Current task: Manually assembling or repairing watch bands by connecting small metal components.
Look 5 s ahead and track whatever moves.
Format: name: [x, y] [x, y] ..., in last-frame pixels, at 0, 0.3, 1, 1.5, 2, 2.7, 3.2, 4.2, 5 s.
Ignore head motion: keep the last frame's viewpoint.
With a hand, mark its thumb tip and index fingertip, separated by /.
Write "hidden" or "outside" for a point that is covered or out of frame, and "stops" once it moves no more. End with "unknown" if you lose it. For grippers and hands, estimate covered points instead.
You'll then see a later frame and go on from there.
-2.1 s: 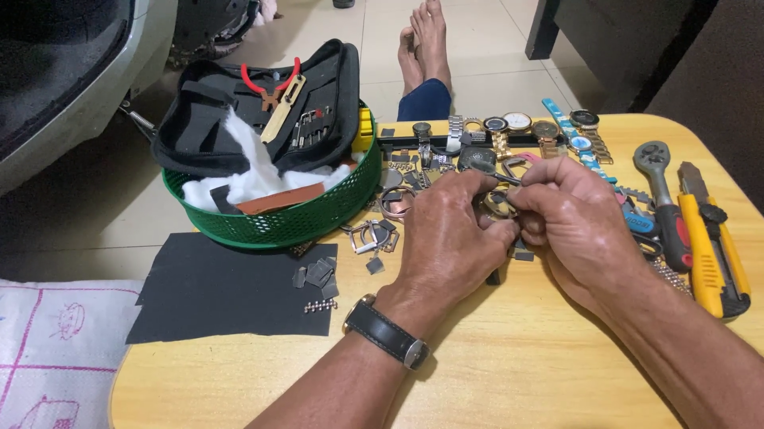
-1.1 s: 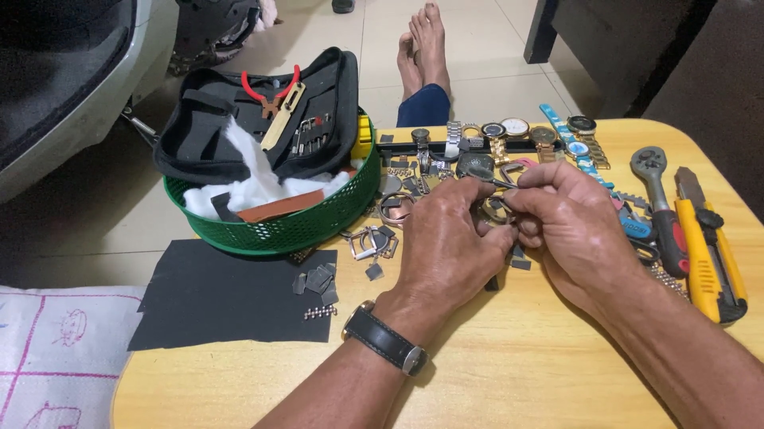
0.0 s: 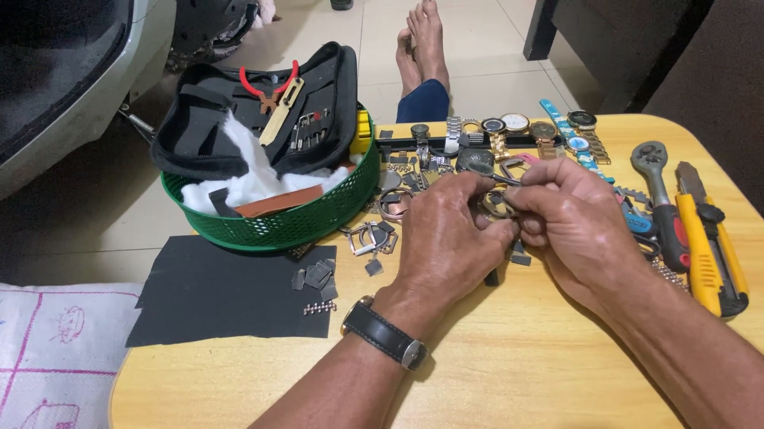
small folded dark sandpaper piece: [505, 180] [502, 179] [501, 179] [516, 179] [506, 183] [520, 182] [530, 181] [503, 182] [501, 197]
left hand: [502, 227]/[493, 193] [502, 228]/[494, 190] [504, 227]/[490, 184] [505, 229]/[497, 185] [502, 228]/[501, 187] [505, 218]/[486, 175] [500, 216]/[482, 173] [502, 220]/[487, 176] [502, 226]/[493, 183]
right hand: [516, 194]/[520, 177] [514, 194]/[518, 174] [515, 188]/[518, 169] [530, 174]/[520, 168] [514, 199]/[512, 177] [528, 179]/[531, 174] [524, 190]/[520, 157] [520, 196]/[512, 170] [514, 197]/[512, 184]

